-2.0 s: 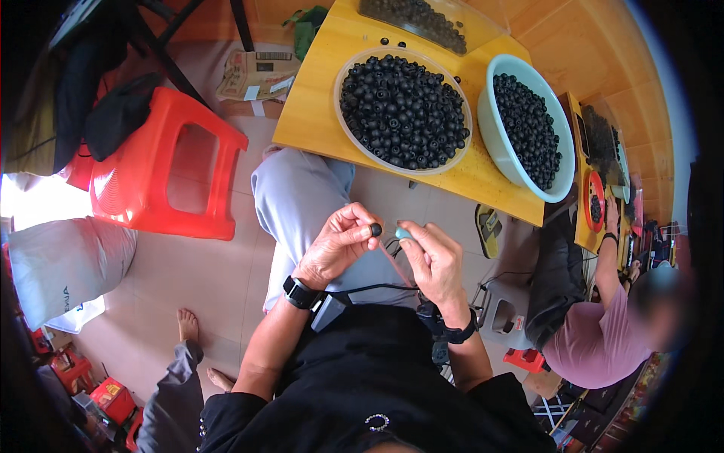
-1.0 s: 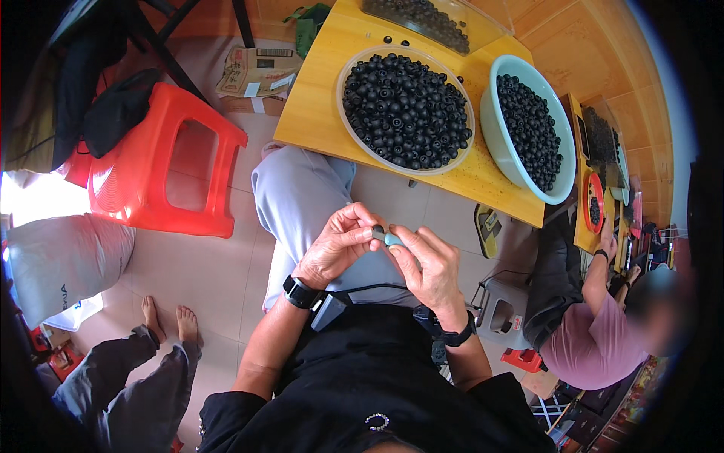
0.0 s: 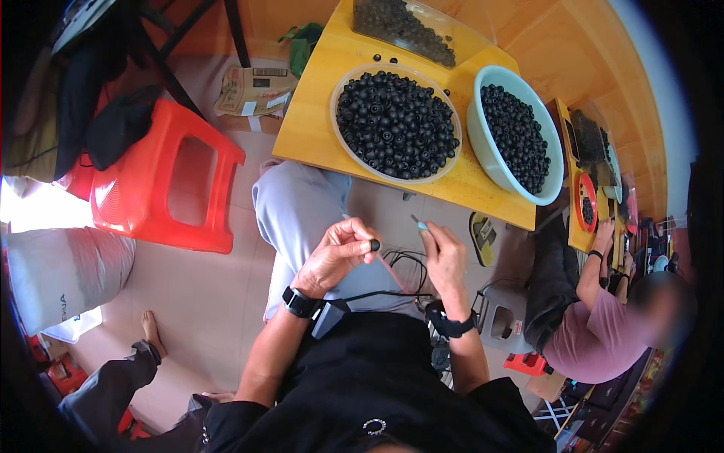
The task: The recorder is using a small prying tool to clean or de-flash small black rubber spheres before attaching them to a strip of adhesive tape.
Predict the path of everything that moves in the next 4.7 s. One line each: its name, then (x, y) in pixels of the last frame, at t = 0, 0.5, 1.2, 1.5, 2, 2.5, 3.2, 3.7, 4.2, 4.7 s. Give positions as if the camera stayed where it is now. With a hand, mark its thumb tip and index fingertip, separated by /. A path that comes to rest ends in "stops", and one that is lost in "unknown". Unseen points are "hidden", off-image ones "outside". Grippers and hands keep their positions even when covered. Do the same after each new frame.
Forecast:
light blue craft knife: (422, 226) (386, 258) (494, 147) (429, 126) (410, 121) (422, 220) (400, 240) (406, 229) (389, 245) (391, 244)
small black rubber sphere: hidden hidden hidden hidden hidden (399, 225) (381, 239) stops
left hand: (370, 244)/(368, 239) (370, 253)/(374, 236) (374, 242)/(380, 233) (373, 239)/(380, 233) (371, 237)/(379, 232) (370, 231)/(382, 222) (372, 240)/(377, 229) stops
right hand: (423, 234)/(425, 225) (374, 262)/(377, 242) (485, 149)/(488, 136) (426, 136)/(426, 121) (413, 130)/(417, 119) (407, 230)/(402, 219) (383, 244)/(379, 233) (406, 237)/(401, 220) (393, 253)/(392, 233) (392, 252)/(392, 231)

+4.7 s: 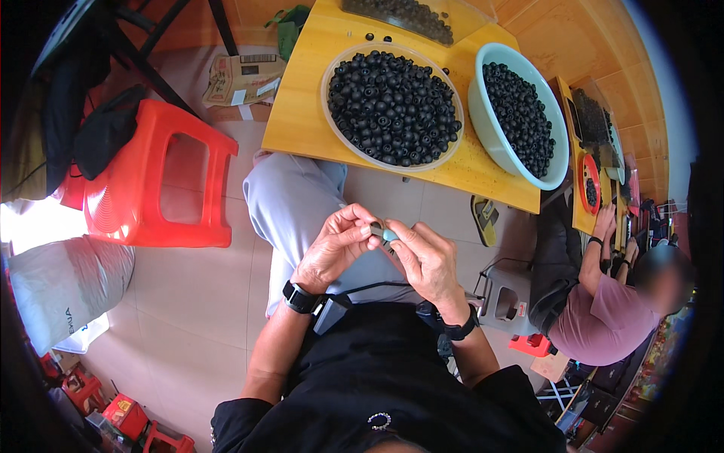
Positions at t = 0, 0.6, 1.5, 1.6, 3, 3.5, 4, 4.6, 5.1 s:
light blue craft knife: (390, 236) (422, 218) (398, 240) (398, 241) (405, 83) (429, 60) (418, 32) (461, 27) (473, 144)
small black rubber sphere: (376, 228) (374, 235) (375, 249) (375, 250) hidden hidden hidden hidden hidden
left hand: (367, 227)/(371, 219) (367, 234)/(369, 228) (372, 246)/(373, 228) (371, 247)/(371, 228) (373, 236)/(378, 229) stops
right hand: (392, 244)/(391, 222) (426, 223)/(425, 213) (378, 247)/(378, 243) (376, 247)/(378, 244) (409, 99)/(405, 83) (426, 76)/(428, 64) (420, 48)/(424, 45) (453, 41)/(454, 42) (461, 151)/(461, 146)

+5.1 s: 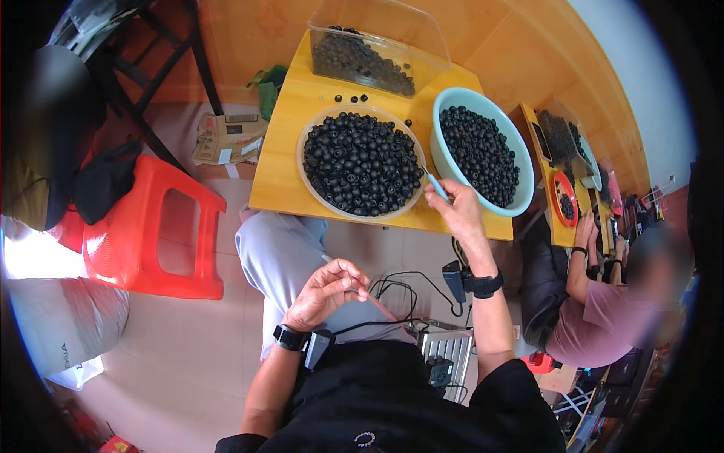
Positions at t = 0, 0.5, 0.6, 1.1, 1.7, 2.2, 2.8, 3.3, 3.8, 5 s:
light blue craft knife: (437, 187) (399, 195) (398, 193) (388, 262) (388, 270) (371, 278) (371, 276) (382, 258) (381, 276) (371, 290)
small black rubber sphere: hidden hidden hidden (372, 259) (354, 272) (355, 268) (355, 270) (356, 280) (351, 275) (352, 285)
right hand: (426, 196)/(427, 191) (394, 203)/(402, 194) (394, 203)/(401, 193) (374, 266)/(372, 252) (374, 276)/(372, 260) (373, 283)/(371, 269) (371, 284)/(372, 268) (388, 269)/(388, 258) (383, 280)/(382, 266) (361, 294)/(362, 272)

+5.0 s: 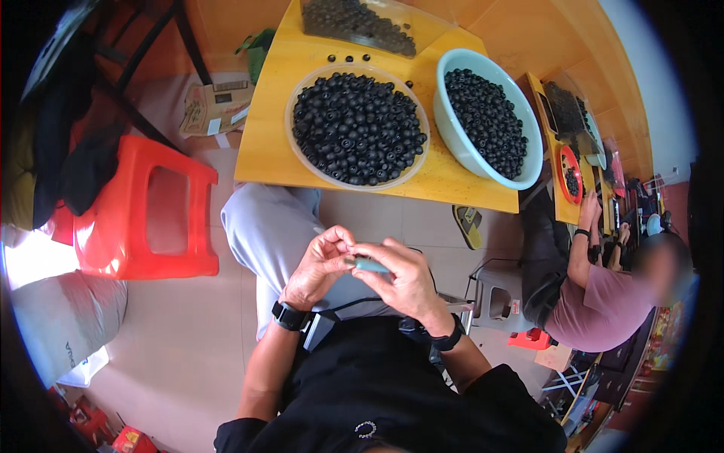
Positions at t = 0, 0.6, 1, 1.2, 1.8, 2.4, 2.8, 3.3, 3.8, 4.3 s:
light blue craft knife: (371, 266) (459, 184) (504, 131) (484, 138) (479, 137) (480, 136) (481, 139) (481, 137) (481, 137) (431, 149)
thin pink-handled tool: hidden (382, 280) (380, 281) (384, 283) (372, 270) (355, 257) stops
left hand: (352, 260)/(349, 243) (355, 256)/(355, 247) (353, 254)/(355, 248) (370, 258)/(373, 251) (352, 238)/(349, 242) (306, 202)/(306, 231) (299, 204)/(307, 229) (307, 225)/(308, 236) stops
right hand: (360, 271)/(361, 246) (447, 187)/(454, 171) (497, 130)/(503, 116) (482, 139)/(485, 129) (485, 147)/(485, 135) (486, 147)/(487, 135) (486, 147)/(487, 136) (488, 147)/(487, 136) (487, 147)/(488, 136) (427, 148)/(431, 138)

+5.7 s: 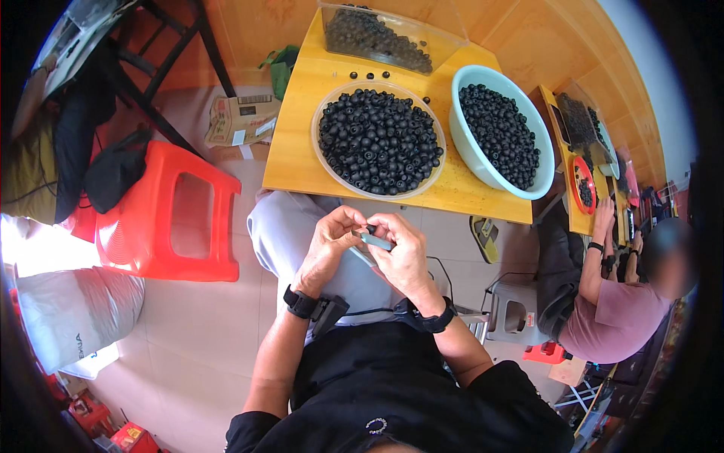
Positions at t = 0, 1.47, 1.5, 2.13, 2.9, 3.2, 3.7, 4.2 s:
light blue craft knife: (377, 241) (384, 244) (383, 245) (380, 243) (412, 232) (401, 240) (385, 242) (386, 240)
thin pink-handled tool: (366, 259) (375, 269) (375, 269) (377, 272) (379, 274) (378, 273) (383, 278) (386, 277)
small black rubber sphere: (371, 229) (365, 231) (365, 231) (366, 234) (363, 240) (362, 238) (368, 245) (365, 248)
right hand: (370, 239)/(371, 221) (383, 251)/(382, 237) (382, 252)/(380, 237) (381, 250)/(379, 234) (412, 237)/(413, 226) (395, 246)/(398, 230) (365, 250)/(367, 242) (366, 245)/(365, 247)

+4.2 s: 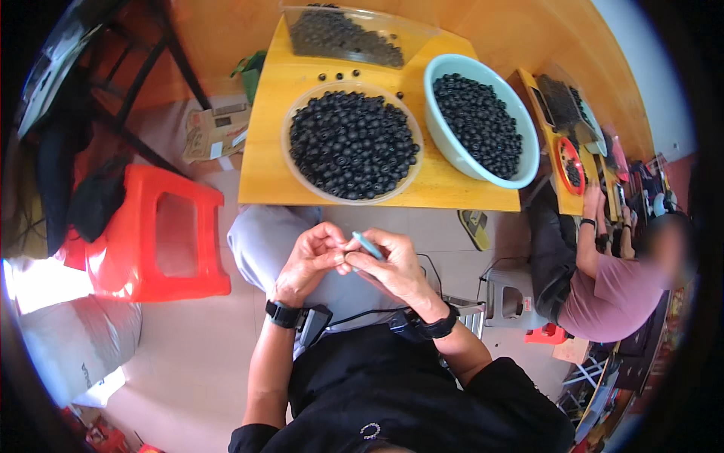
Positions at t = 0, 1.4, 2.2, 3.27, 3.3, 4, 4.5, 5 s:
light blue craft knife: (368, 245) (362, 258) (377, 238) (357, 257) (358, 256) (504, 135) (387, 161) (377, 159)
right hand: (348, 253)/(347, 254) (360, 264)/(365, 252) (380, 244)/(384, 233) (339, 265)/(340, 254) (340, 266)/(340, 255) (485, 138)/(494, 126) (383, 167)/(382, 158) (375, 168)/(379, 159)

